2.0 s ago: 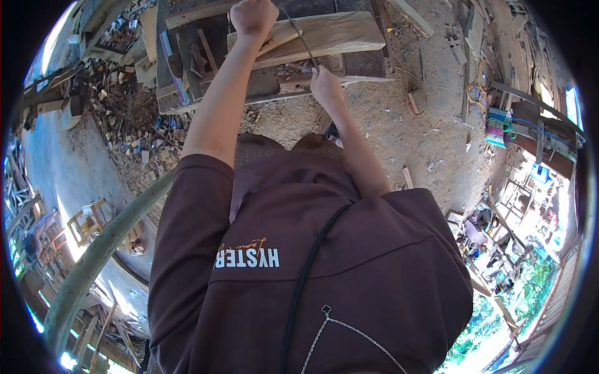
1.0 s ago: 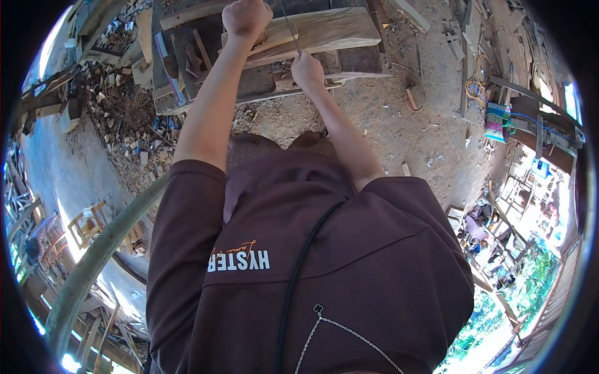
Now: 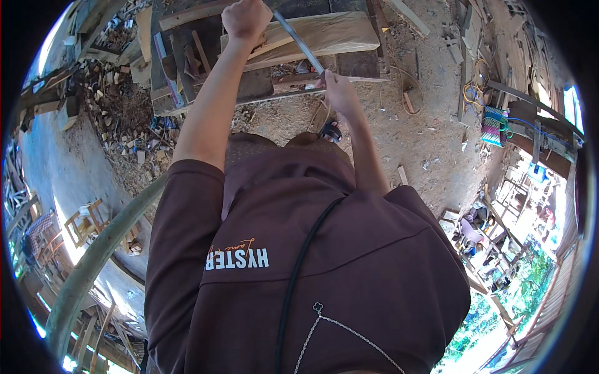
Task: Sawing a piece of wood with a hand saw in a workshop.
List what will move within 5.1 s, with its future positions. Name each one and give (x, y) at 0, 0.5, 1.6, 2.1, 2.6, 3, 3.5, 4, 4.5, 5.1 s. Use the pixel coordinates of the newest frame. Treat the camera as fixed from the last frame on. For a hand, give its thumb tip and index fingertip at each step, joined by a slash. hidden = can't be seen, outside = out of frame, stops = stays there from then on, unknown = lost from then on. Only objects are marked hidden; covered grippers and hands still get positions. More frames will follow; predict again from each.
narrow hand saw with dark handle: (306, 50) (328, 45) (321, 41) (318, 42) (316, 59) (320, 44) (297, 39) (299, 50) (295, 44) (292, 31)
T-shaped wooden workpiece: (262, 39) (278, 36) (278, 36) (278, 36) (278, 36) (278, 36) (256, 36) (255, 37) (252, 33) (257, 34)
left hand: (260, 6)/(252, 14) (289, 5)/outside (323, 52)/(319, 58) (321, 59)/(318, 64) (316, 68)/(322, 73) (291, 38)/(287, 39) outside/(256, 7) (260, 5)/(250, 8) stops
right hand: (330, 72)/(322, 88) (342, 71)/(315, 77) (339, 71)/(321, 79) (340, 72)/(323, 83) (336, 77)/(326, 89) (323, 70)/(320, 80) (306, 69)/(309, 69) (309, 84)/(311, 82) (308, 81)/(310, 78) (305, 69)/(307, 66)

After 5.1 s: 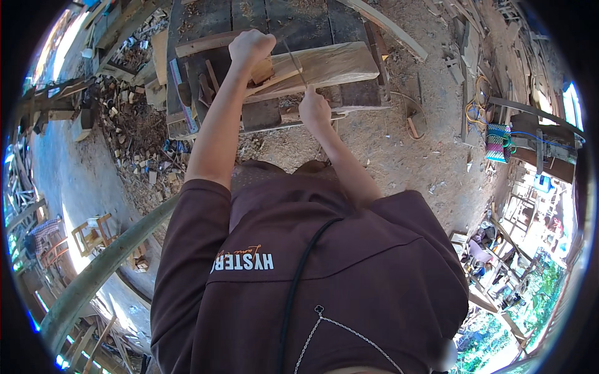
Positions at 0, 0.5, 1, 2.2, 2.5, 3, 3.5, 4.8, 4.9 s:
narrow hand saw with dark handle: (296, 64) (298, 70) (300, 76) (300, 80) (295, 69) (296, 68) (297, 68) (297, 70) (295, 64)
right hand: (308, 101)/(311, 97) (310, 105)/(312, 103) (310, 111)/(312, 106) (311, 116)/(313, 113) (307, 105)/(309, 102) (307, 105)/(309, 101) (307, 105)/(309, 102) (311, 107)/(313, 103) (308, 100)/(310, 96)

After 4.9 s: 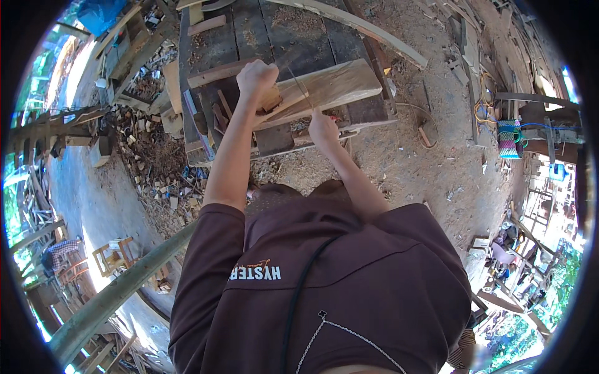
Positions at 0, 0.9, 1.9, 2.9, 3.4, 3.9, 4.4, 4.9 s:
narrow hand saw with dark handle: (301, 89) (304, 95) (302, 93) (306, 99) (309, 103) (311, 107) (314, 103) (305, 91)
right hand: (317, 123)/(319, 119) (321, 125)/(322, 123) (321, 124)/(322, 122) (310, 132)/(313, 130) (317, 137)/(319, 133) (320, 139)/(322, 135) (329, 135)/(332, 132) (321, 123)/(323, 119)

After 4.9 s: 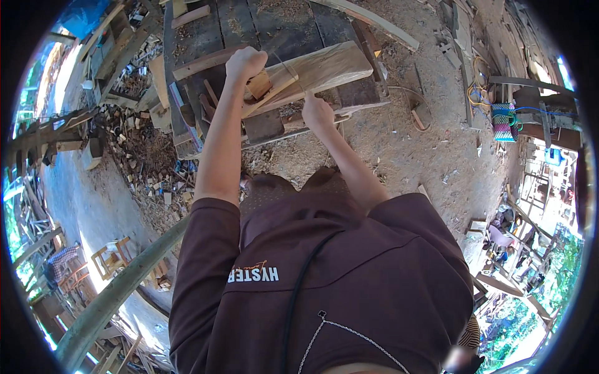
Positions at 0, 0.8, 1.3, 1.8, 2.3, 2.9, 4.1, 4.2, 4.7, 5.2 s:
narrow hand saw with dark handle: (293, 74) (296, 83) (297, 82) (297, 82) (295, 81) (294, 72) (291, 73) (299, 86) stops
right hand: (311, 106)/(313, 102) (314, 112)/(317, 110) (316, 112)/(319, 111) (317, 117)/(320, 114) (317, 115)/(320, 114) (310, 99)/(314, 98) (309, 100)/(313, 100) (315, 115)/(318, 113) stops

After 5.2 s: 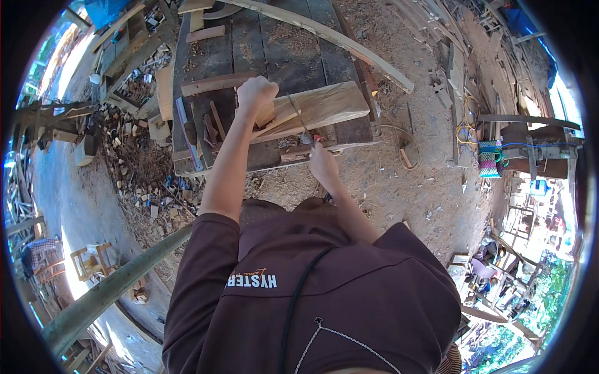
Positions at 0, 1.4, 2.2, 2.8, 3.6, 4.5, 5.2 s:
narrow hand saw with dark handle: (301, 119) (295, 104) (302, 123) (296, 108) (296, 110) (303, 114) (310, 144)
right hand: (313, 151)/(317, 151) (307, 132)/(311, 133) (314, 152)/(318, 152) (308, 139)/(310, 138) (299, 135)/(300, 135) (310, 145)/(311, 143) (315, 175)/(318, 170)

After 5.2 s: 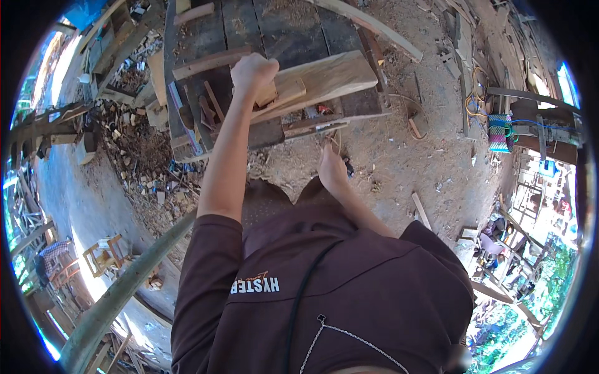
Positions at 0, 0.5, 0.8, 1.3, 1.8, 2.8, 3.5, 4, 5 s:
narrow hand saw with dark handle: (314, 117) (317, 110) (320, 116) (330, 121) (340, 117) (354, 93) (315, 89) (302, 83) (298, 75)
T-shaped wooden workpiece: (267, 93) (266, 90) (266, 91) (273, 91) (286, 85) (269, 98) (276, 83) (261, 86) (267, 89)
left hand: (269, 62)/(260, 71) (271, 60)/(259, 66) (271, 58)/(259, 66) (281, 76)/(262, 73) (276, 90)/(279, 84) (234, 103)/(230, 97) (279, 83)/(267, 63) (239, 80)/(242, 80) (247, 91)/(244, 89)
right hand: (322, 150)/(324, 145) (335, 141)/(339, 139) (333, 143)/(337, 144) (341, 144)/(342, 147) (353, 142)/(355, 141) (358, 130)/(357, 135) (324, 115)/(329, 119) (313, 109)/(318, 113) (312, 107)/(317, 108)

